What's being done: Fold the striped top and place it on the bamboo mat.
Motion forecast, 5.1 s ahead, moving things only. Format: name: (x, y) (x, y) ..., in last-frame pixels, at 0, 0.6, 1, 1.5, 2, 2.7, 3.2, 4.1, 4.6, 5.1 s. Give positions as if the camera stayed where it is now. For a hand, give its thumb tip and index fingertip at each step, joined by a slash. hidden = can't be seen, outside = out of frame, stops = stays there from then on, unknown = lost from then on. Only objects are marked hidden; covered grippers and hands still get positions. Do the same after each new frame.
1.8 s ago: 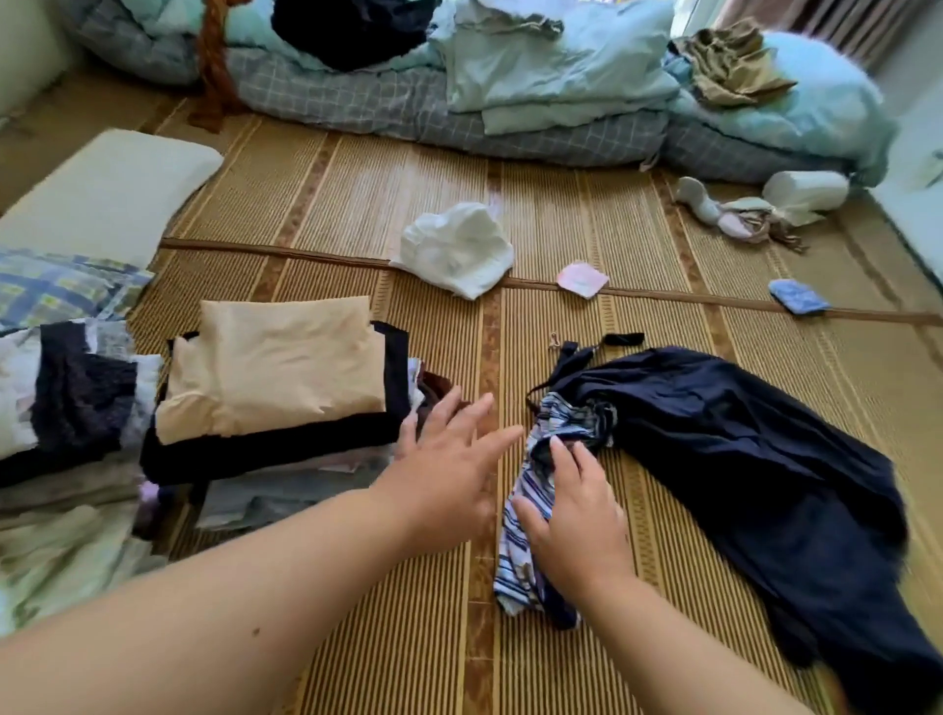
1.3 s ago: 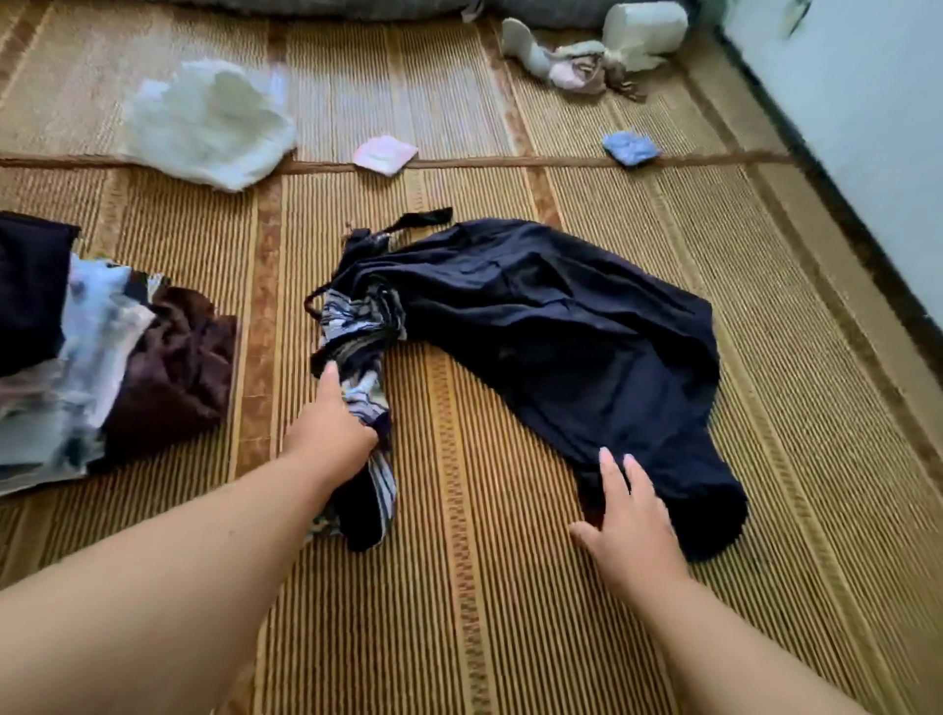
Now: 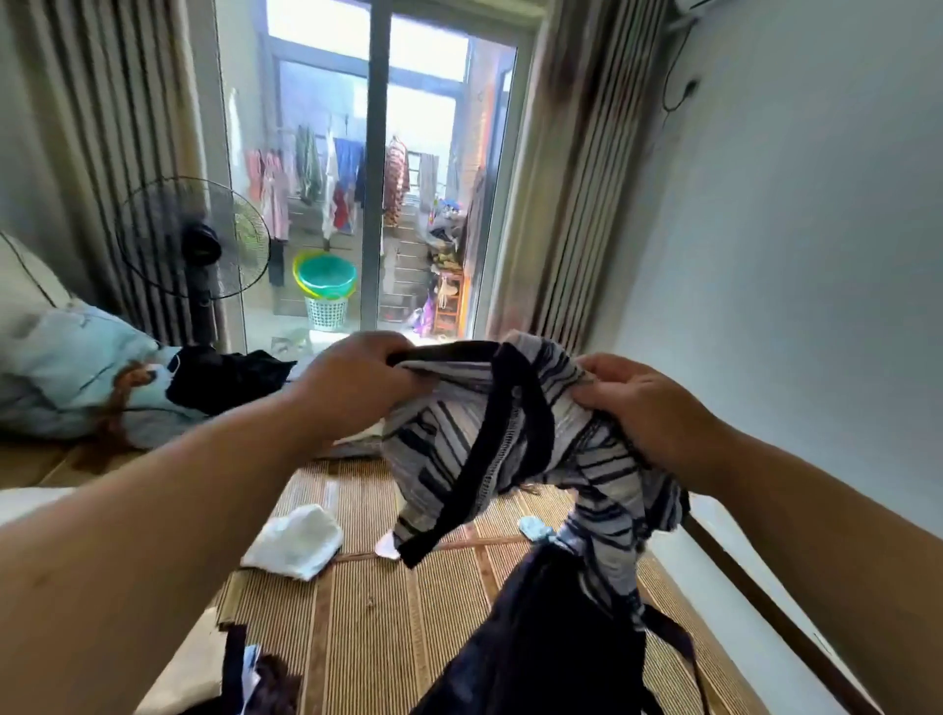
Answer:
striped top with navy skirt: (567, 516) (498, 503) (523, 487) (542, 543) (625, 551) (718, 569) (689, 504) (708, 541) (632, 615) (563, 632)
left hand: (433, 383)/(432, 384) (485, 262)/(479, 237) (380, 265)/(394, 238) (454, 308)/(424, 294) (560, 333)/(590, 323) (709, 339)/(712, 336) (580, 261)/(556, 265) (585, 304)/(536, 296) (522, 473)/(505, 475) (470, 550)/(474, 543)
right hand: (562, 382)/(548, 389) (546, 194)/(548, 211) (608, 107)/(613, 134) (690, 159)/(745, 187) (875, 210)/(881, 237) (725, 510)/(752, 532) (885, 330)/(862, 341) outside (696, 483)/(717, 485) (614, 521)/(614, 523)

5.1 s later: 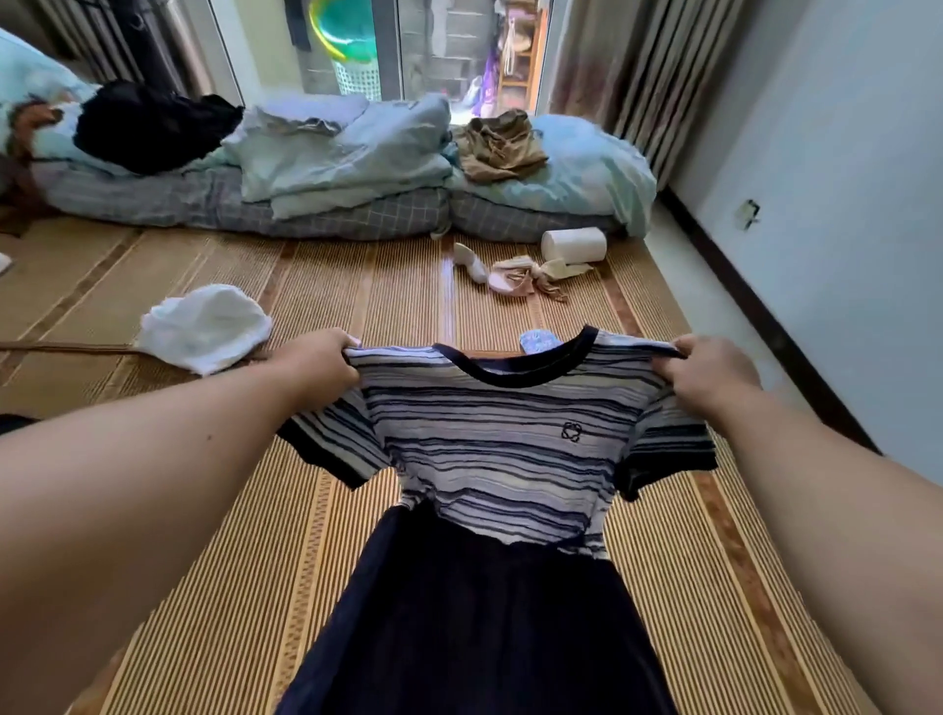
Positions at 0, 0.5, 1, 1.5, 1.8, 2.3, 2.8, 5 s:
striped top with navy skirt: (494, 523) (469, 649) outside (478, 683) (482, 641) outside outside outside
left hand: (353, 373)/(359, 362) (358, 566)/(375, 553) (348, 665)/(350, 644) (417, 550)/(403, 551) (410, 497)/(412, 488) (350, 706)/(353, 694) outside outside
right hand: (650, 353)/(649, 357) (664, 649)/(646, 613) (615, 699)/(608, 679) (562, 584)/(566, 550) (598, 500)/(600, 502) outside outside outside

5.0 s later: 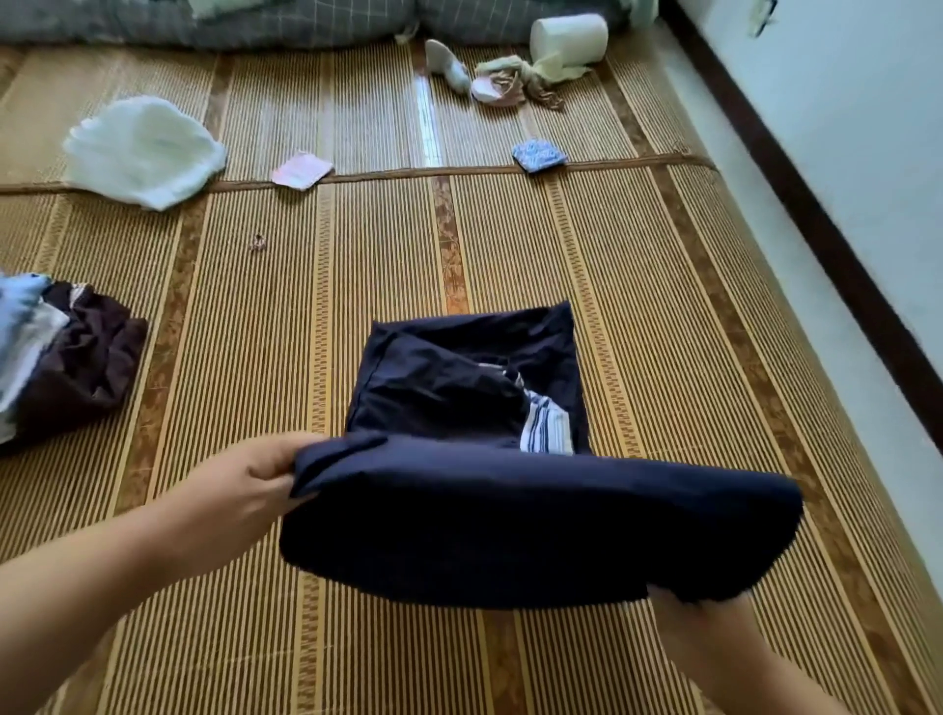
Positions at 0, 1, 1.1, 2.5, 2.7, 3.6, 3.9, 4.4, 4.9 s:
striped top with navy skirt: (508, 472) (469, 406) (469, 418) (310, 505) (163, 460) outside outside outside outside
left hand: (330, 483)/(375, 461) (439, 454)/(436, 374) (435, 462)/(436, 381) (237, 623)/(216, 543) (135, 570)/(89, 483) outside outside outside outside
right hand: (634, 534)/(606, 530) (473, 445)/(489, 376) (471, 458)/(491, 384) (436, 518)/(410, 430) (327, 387)/(303, 343) outside outside outside outside/(61, 302)

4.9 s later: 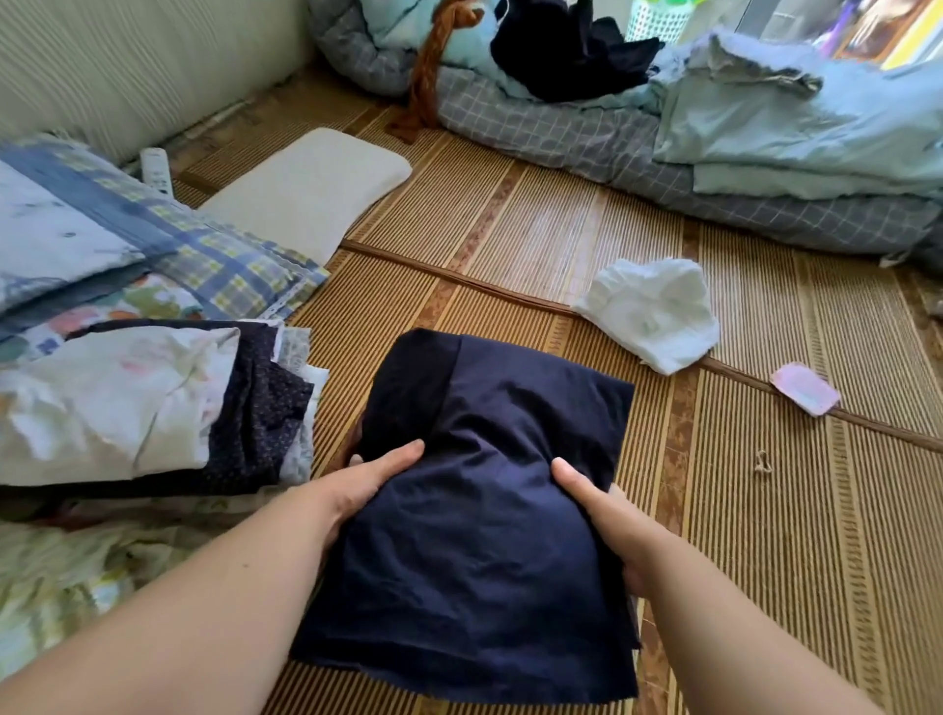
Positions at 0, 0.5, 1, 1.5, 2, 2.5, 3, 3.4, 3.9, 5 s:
striped top with navy skirt: (479, 516) (484, 519) (490, 547) (627, 650) outside outside outside outside stops
left hand: (423, 437)/(370, 448) (434, 438)/(403, 462) (419, 475)/(451, 517) (553, 576)/(567, 614) outside outside outside outside unknown
right hand: (546, 458)/(582, 472) (555, 466)/(548, 515) (579, 509)/(547, 534) (808, 697)/(713, 659) unknown

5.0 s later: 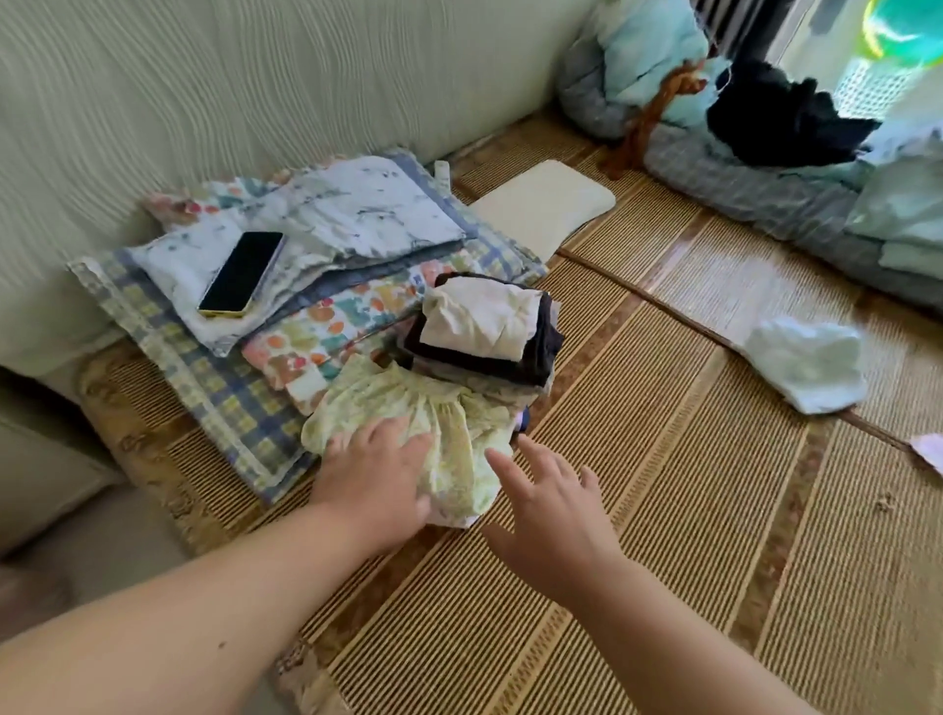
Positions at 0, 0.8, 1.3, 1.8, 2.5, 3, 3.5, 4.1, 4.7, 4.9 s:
clothes stack with yellow floral garment: (420, 427) (426, 474) (426, 477) (520, 519) outside outside outside outside stops
left hand: (432, 487)/(431, 420) (401, 427)/(375, 406) (414, 426)/(412, 431) (508, 471)/(513, 467) outside unknown
right hand: (475, 519)/(486, 437) (422, 424)/(459, 427) (431, 446)/(437, 449) (541, 502)/(542, 497) outside unknown

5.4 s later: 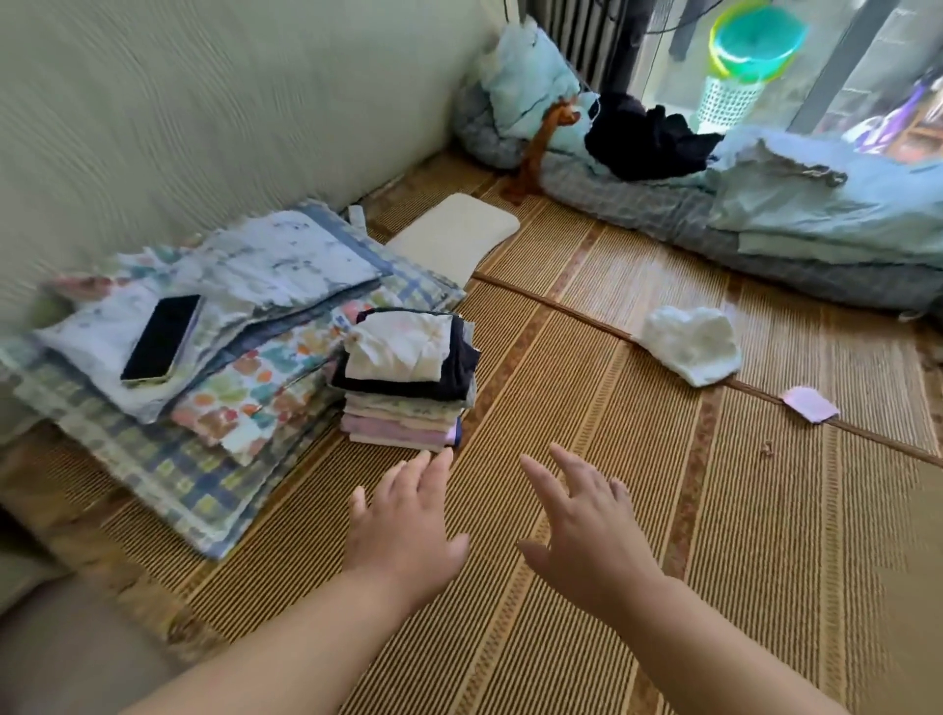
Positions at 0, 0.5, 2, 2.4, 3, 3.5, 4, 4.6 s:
clothes stack with white and dark dotted garments: (405, 369) (405, 369) (412, 416) (583, 474) outside hidden outside outside
left hand: (471, 520)/(440, 434) (385, 366)/(361, 323) (399, 389)/(415, 396) (565, 429)/(581, 443) outside unknown
right hand: (511, 535)/(520, 443) (407, 348)/(446, 307) (438, 398)/(437, 416) (621, 460)/(606, 478) outside unknown

